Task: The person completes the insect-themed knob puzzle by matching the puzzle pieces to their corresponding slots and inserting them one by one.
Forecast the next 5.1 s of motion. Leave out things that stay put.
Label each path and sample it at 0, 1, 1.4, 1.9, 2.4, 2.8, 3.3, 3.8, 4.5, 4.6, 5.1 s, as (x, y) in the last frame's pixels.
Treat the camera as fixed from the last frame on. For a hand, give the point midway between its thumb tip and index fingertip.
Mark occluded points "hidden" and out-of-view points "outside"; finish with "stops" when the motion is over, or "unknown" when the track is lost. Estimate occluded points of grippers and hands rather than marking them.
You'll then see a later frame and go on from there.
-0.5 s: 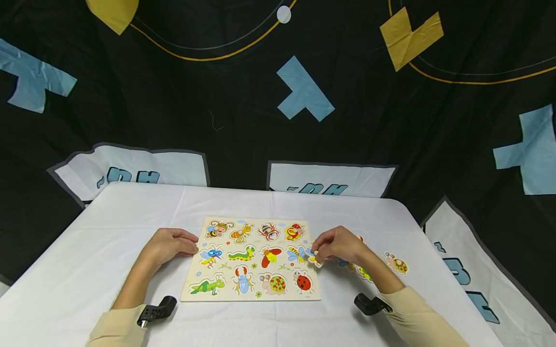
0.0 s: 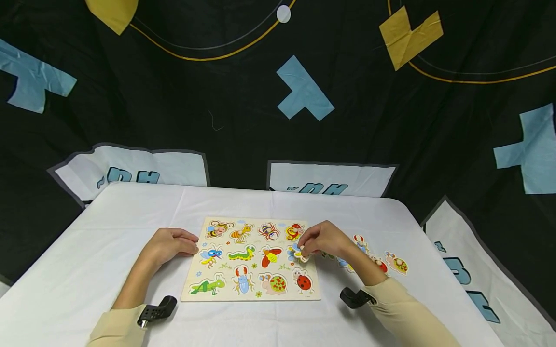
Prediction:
blue fly puzzle piece: (300, 253) (266, 251) (254, 250) (238, 247) (222, 252) (215, 255) (210, 257) stops
right hand: (293, 249) (261, 246) (248, 245) (232, 244) (218, 247) (211, 250) (207, 254) (205, 254) stops

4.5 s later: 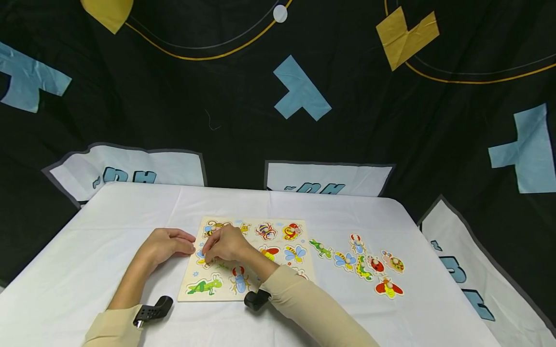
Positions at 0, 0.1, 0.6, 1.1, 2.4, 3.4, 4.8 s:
right hand: (200, 257) (199, 257) (200, 256) (201, 257) (235, 248) (286, 241) (345, 251)

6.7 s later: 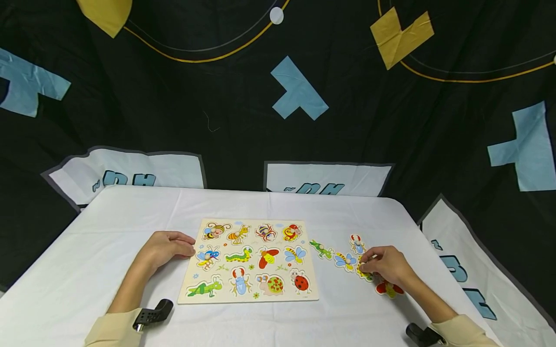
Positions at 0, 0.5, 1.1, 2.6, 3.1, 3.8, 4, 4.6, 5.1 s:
green caterpillar puzzle piece: (362, 269) (362, 268) (355, 260) (321, 249) (307, 246) (290, 244) (283, 246) (262, 247) (248, 251)
right hand: (353, 265) (354, 263) (346, 256) (311, 245) (300, 244) (283, 242) (277, 242) (257, 244) (244, 250)

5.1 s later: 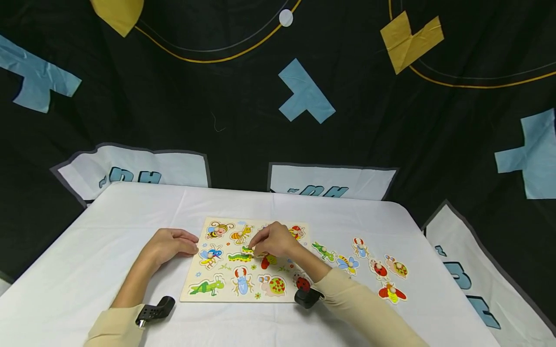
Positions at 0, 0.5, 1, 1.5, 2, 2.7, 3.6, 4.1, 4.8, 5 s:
green caterpillar puzzle piece: (251, 252) (240, 256) stops
right hand: (246, 249) (238, 253) (235, 255) (234, 256) (234, 256) (244, 251) (286, 244) (311, 245) (338, 254) (349, 259)

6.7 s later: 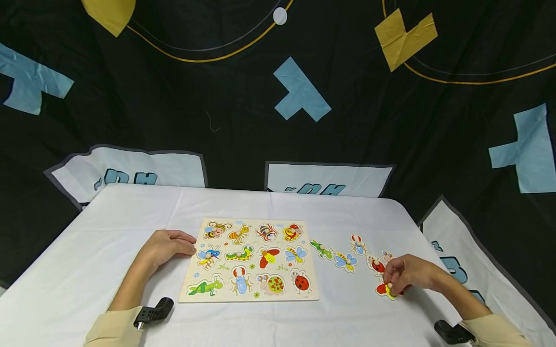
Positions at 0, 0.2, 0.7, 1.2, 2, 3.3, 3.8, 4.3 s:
red-winged yellow moth puzzle piece: (389, 288) (389, 289) (390, 288) (389, 288) (379, 279) (343, 261) (334, 259) (320, 256)
right hand: (380, 285) (381, 285) (381, 285) (381, 285) (370, 274) (334, 254) (325, 252) (313, 249)

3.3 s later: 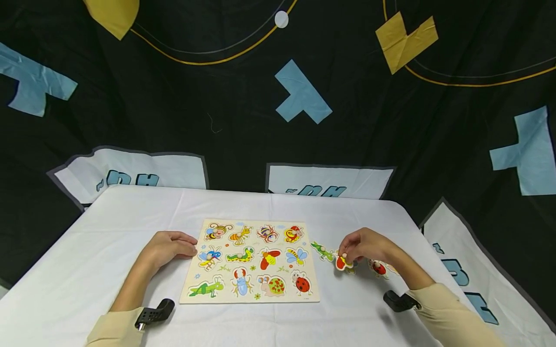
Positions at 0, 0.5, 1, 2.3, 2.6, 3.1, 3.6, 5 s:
red-winged yellow moth puzzle piece: (344, 262) (334, 260) (321, 256) (283, 258) (277, 257) (270, 258) stops
right hand: (335, 256) (326, 254) (314, 251) (276, 251) (270, 252) (262, 253) stops

